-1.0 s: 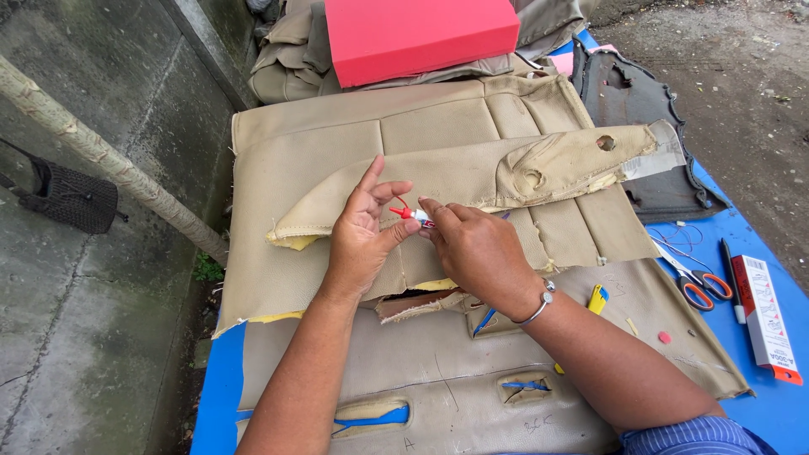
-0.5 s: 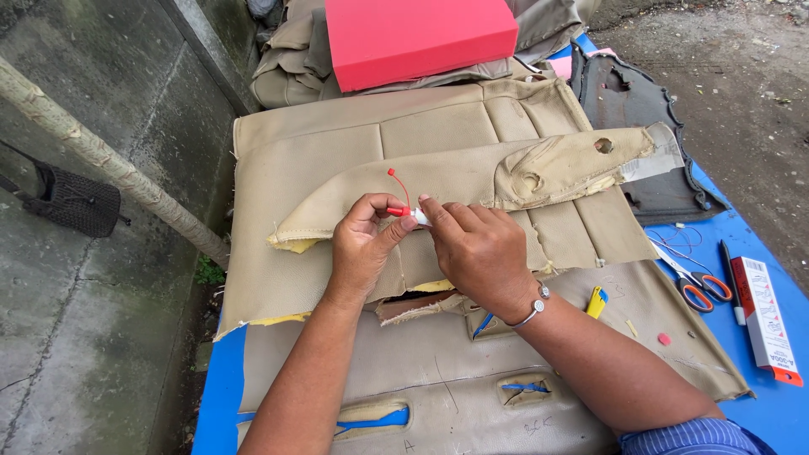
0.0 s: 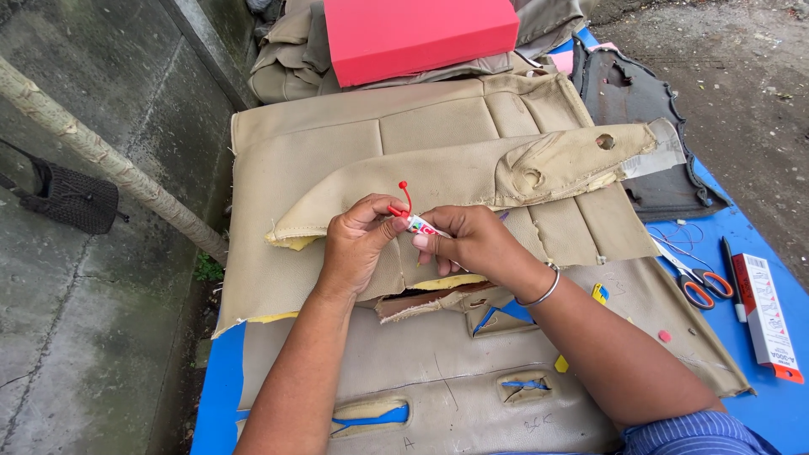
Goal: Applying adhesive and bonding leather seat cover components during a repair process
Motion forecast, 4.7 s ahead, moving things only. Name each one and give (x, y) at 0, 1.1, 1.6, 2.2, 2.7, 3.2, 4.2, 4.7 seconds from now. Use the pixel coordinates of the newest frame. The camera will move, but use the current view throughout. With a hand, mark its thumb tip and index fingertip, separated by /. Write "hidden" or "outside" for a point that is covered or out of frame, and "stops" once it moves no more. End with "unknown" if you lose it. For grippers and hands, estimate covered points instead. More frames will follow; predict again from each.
white glue tube with red nozzle cap: (427, 229) (436, 241) (422, 220) (436, 244) (427, 220) (431, 241) (438, 209) (438, 214)
left hand: (407, 217)/(404, 207) (407, 217)/(409, 207) (412, 212)/(407, 203) (412, 221)/(408, 211) (408, 230)/(402, 184) (410, 220)/(409, 208) (372, 192)/(381, 185) (387, 197)/(394, 197)
right hand: (416, 241)/(408, 233) (418, 238)/(425, 235) (423, 228)/(430, 216) (416, 244)/(423, 238) (412, 235)/(422, 220) (410, 244)/(419, 237) (432, 216)/(432, 215) (429, 220)/(429, 216)

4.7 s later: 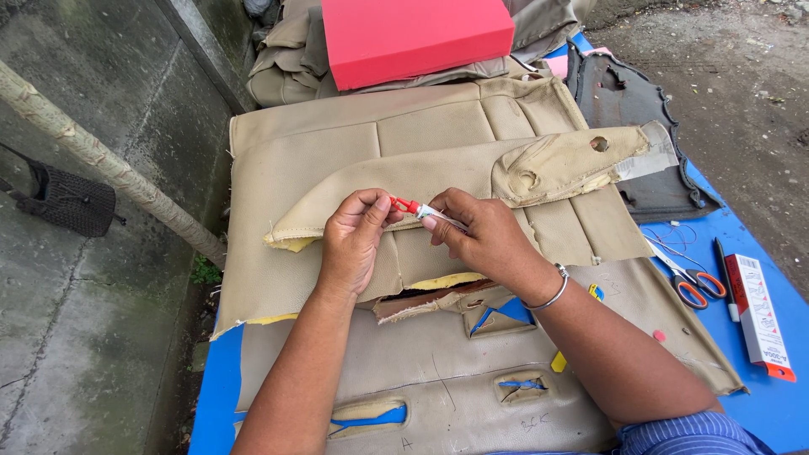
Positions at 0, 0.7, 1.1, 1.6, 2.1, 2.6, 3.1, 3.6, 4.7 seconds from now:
white glue tube with red nozzle cap: (435, 215) (436, 221) (445, 216) (457, 202) (495, 182) (492, 187) (482, 357) (495, 362) (495, 362)
left hand: (384, 198)/(392, 198) (398, 206)/(402, 209) (382, 193)/(397, 184) (420, 223)/(419, 218) (422, 232)/(429, 245) (419, 230)/(431, 237) (463, 306)/(459, 249) (469, 296)/(455, 258) (456, 281)/(456, 266)
right hand: (426, 220)/(426, 217) (431, 227)/(429, 221) (435, 207)/(430, 210) (450, 189)/(446, 191) (489, 165)/(484, 165) (485, 175)/(478, 172) (485, 367)/(483, 355) (490, 288)/(491, 261) (489, 267)/(488, 260)

